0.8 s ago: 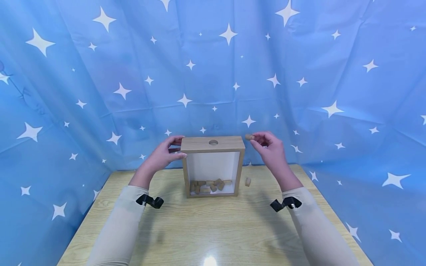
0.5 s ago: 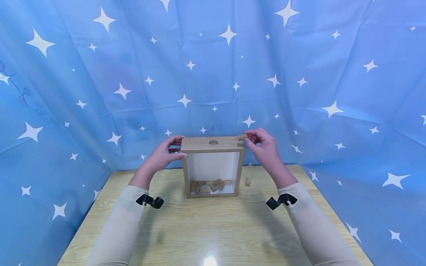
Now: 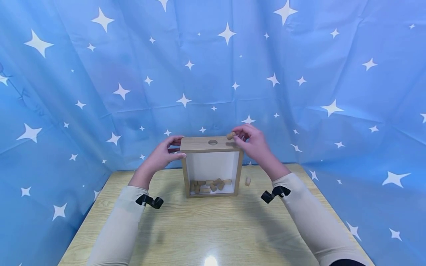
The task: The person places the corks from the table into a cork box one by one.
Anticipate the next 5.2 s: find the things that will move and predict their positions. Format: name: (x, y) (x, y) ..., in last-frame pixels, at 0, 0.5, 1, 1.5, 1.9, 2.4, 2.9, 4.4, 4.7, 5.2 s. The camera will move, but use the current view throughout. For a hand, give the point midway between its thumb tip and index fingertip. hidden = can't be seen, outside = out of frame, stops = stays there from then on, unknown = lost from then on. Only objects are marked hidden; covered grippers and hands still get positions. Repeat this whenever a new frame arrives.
brown cork: (231, 136) (220, 139) (213, 140) hidden hidden hidden hidden hidden hidden hidden
right hand: (238, 135) (227, 137) (221, 137) (218, 138) (221, 138) (237, 134) (254, 143) (251, 180) stops

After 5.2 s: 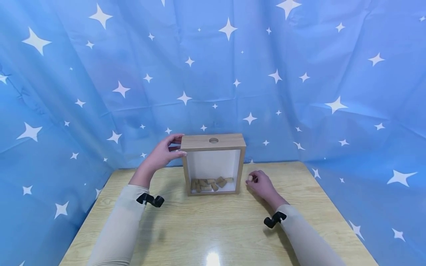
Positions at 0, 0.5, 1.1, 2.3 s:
light tan cork: (250, 178) (254, 160) (256, 135) (224, 132)
right hand: (253, 179) (257, 161) (260, 135) (231, 133)

